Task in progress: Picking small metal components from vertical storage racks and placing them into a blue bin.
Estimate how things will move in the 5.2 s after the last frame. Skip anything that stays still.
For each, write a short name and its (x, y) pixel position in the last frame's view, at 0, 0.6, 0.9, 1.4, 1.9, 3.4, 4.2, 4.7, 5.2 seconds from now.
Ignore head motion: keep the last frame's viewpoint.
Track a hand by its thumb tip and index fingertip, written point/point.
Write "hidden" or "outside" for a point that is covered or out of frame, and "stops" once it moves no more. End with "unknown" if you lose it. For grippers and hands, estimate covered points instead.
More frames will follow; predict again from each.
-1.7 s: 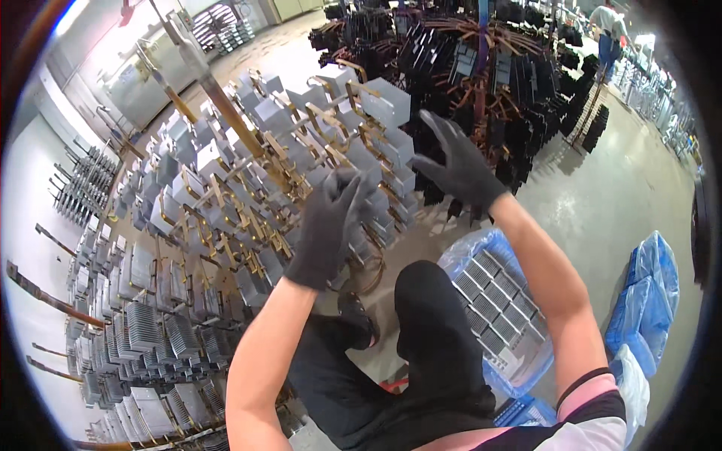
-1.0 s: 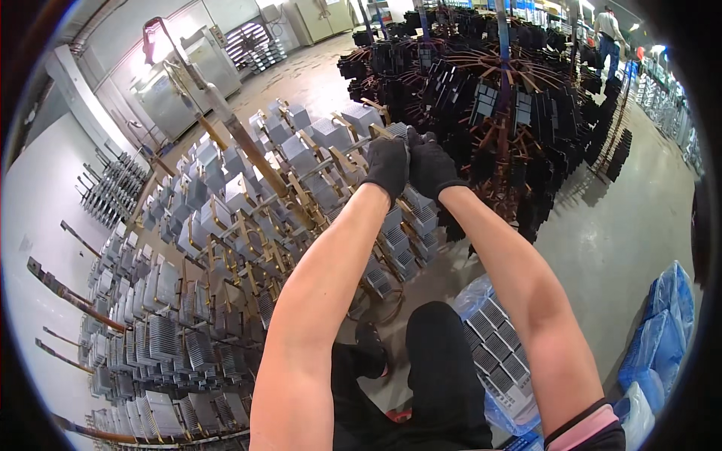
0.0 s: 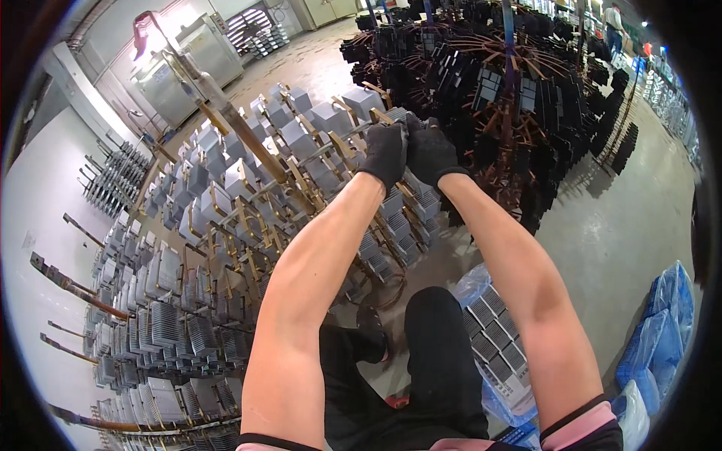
silver finned heat sink: (397, 118) (415, 122) (470, 159) (533, 362) (538, 367) hidden hidden (538, 367) (538, 367)
silver finned heat sink: hidden hidden hidden (341, 213) (341, 213) (347, 212) (426, 238) (526, 387) (526, 377)
left hand: (403, 135)/(403, 138) (403, 136)/(412, 147) (398, 282)/(399, 270) (342, 319)/(330, 300) (345, 326)/(342, 306) (336, 213)/(335, 213) (316, 305)/(317, 290) (320, 310)/(320, 289) (327, 308)/(328, 285)
right hand: (408, 143)/(411, 119) (414, 138)/(431, 123) (474, 177)/(492, 147) (526, 373)/(543, 357) (533, 385)/(545, 367) (340, 238)/(352, 201) (426, 262)/(450, 223) (523, 403)/(533, 385) (523, 392)/(538, 374)

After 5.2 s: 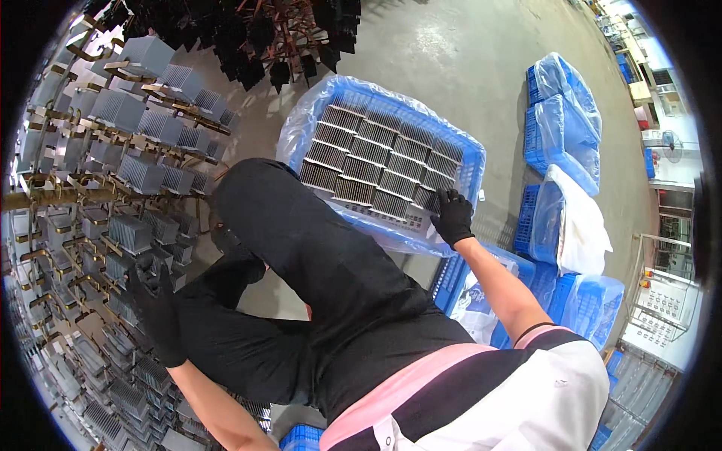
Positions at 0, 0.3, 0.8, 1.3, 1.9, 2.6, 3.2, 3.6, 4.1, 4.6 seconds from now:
silver finned heat sink: (118, 109) (116, 109) (113, 108) (138, 95) (126, 97) (427, 225) stops
left hand: (162, 275)/(142, 253) (151, 260)/(138, 243) (103, 130)/(114, 140) (126, 114)/(130, 114) (166, 250)/(157, 236) (169, 266)/(173, 242) (177, 264)/(165, 243) (182, 276)/(187, 247) (199, 263)/(190, 247) (203, 271)/(199, 255)
right hand: (434, 215)/(439, 190) (376, 167)/(376, 140) (116, 142)/(105, 96) (143, 101)/(148, 72) (128, 117)/(135, 70) (438, 242)/(436, 216) (426, 237)/(428, 212) (458, 227)/(457, 219) (448, 236)/(446, 226) (448, 234)/(445, 247)

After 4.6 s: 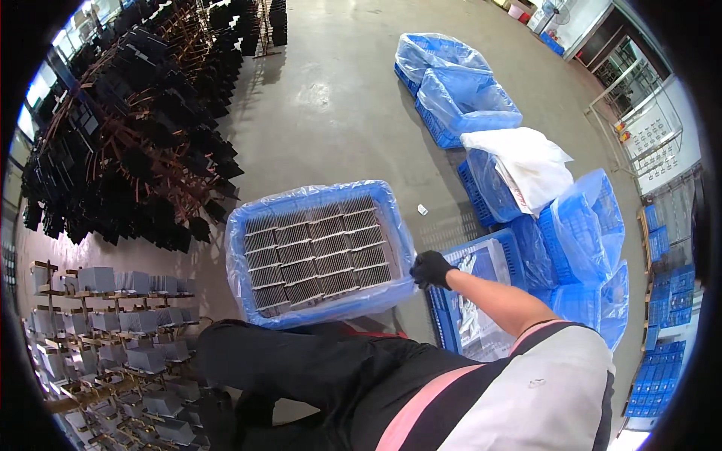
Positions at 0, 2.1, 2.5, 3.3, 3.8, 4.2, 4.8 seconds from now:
left hand: (228, 403)/(220, 392) (242, 301)/(241, 303) (247, 298)/(246, 296) (251, 303)/(243, 290) (252, 299)/(256, 293) (210, 303)/(207, 288) (263, 294)/(291, 258)
right hand: (410, 266)/(415, 277) (373, 169)/(375, 162) (369, 180)/(370, 186) (307, 258)/(297, 258) (273, 287)/(246, 255) (290, 244)/(286, 233) (354, 214)/(352, 192)

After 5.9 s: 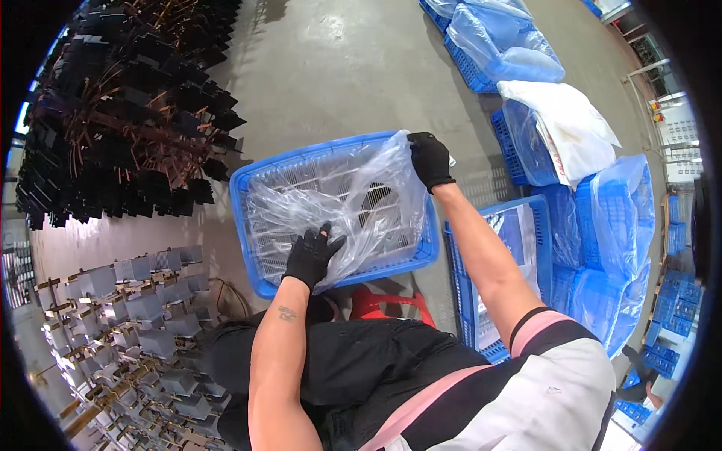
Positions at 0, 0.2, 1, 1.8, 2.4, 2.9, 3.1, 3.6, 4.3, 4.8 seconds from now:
clear plastic liner bag: (336, 212) (332, 216) (337, 214) (340, 190) (340, 161) (331, 158) (332, 164) stops
blue plastic crate: (615, 214) (615, 214) (615, 214) (615, 214) (615, 214) (615, 214) (615, 214) (623, 215) (633, 186) (649, 110)
clear plastic liner bag: (622, 212) (622, 212) (622, 212) (622, 212) (622, 212) (622, 212) (622, 212) (631, 215) (639, 192) (662, 121)
left hand: (320, 262)/(342, 237) (321, 253)/(336, 231) (342, 270)/(346, 252) (349, 237)/(358, 228) (344, 243)/(360, 207) (217, 232)/(212, 216) (240, 266)/(230, 248) (241, 279)/(233, 267) (234, 312)/(226, 299) (242, 316)/(233, 299)
right hand: (405, 150)/(403, 138) (367, 211)/(358, 204) (372, 282)/(361, 257) (383, 246)/(374, 227) (362, 228)/(359, 205) (367, 237)/(366, 210) (497, 221)/(498, 207) (633, 221)/(618, 218) (634, 217)/(622, 212) (651, 208)/(654, 193)

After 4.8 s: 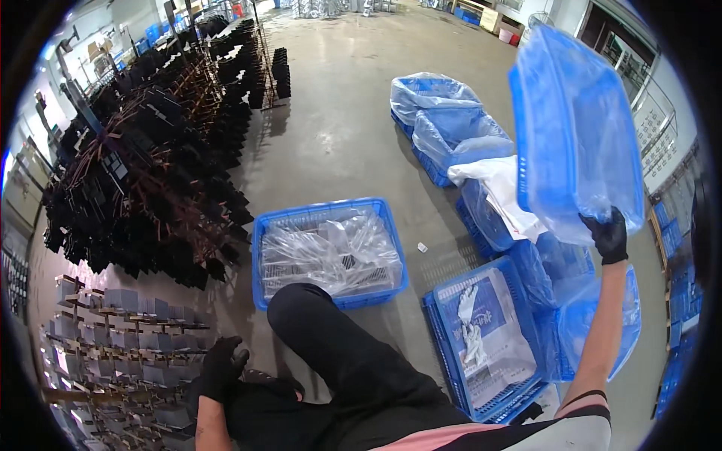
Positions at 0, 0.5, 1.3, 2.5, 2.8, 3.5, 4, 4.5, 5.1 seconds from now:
blue plastic crate: (575, 135) (400, 159) (332, 219) (320, 225) (315, 226) (323, 234) stops
clear plastic liner bag: (584, 135) (404, 147) (332, 210) (322, 227) (318, 232) (329, 262) (330, 248) (339, 256) (325, 230)
left hand: (248, 355)/(242, 341) (227, 342)/(217, 327) (231, 251)/(227, 235) (222, 262)/(213, 245) (262, 249)/(261, 228) (287, 316)/(290, 314) (320, 267)/(323, 258) (372, 298)/(372, 292) (271, 159)/(269, 139)
right hand: (597, 213)/(598, 200) (494, 218)/(486, 202) (439, 201)/(424, 184) (423, 194)/(429, 178) (375, 180)/(370, 158) (272, 240)/(263, 227) (330, 222)/(336, 216) (380, 222)/(366, 219) (356, 147)/(349, 132)

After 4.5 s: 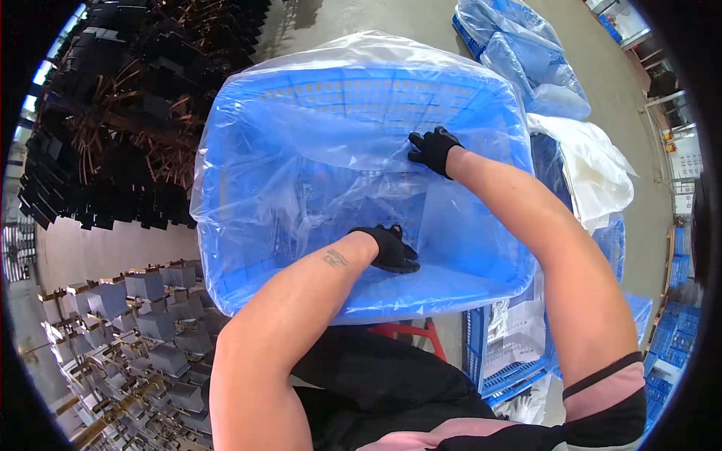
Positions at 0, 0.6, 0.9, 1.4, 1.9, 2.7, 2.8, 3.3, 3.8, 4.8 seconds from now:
left hand: (411, 271)/(408, 255) (281, 79)/(279, 43) (239, 93)/(239, 76) (233, 126)/(258, 134) (198, 187)/(211, 180) (339, 272)/(364, 262) (338, 266)/(361, 253) (379, 267)/(368, 249) (409, 272)/(398, 266) (314, 257)/(301, 244)
right hand: (428, 164)/(409, 156) (438, 74)/(428, 46) (470, 76)/(458, 65) (495, 101)/(477, 103) (506, 127)/(497, 119) (473, 222)/(471, 202) (437, 212)/(436, 195) (452, 225)/(449, 213) (402, 158)/(396, 143) (297, 174)/(282, 168)

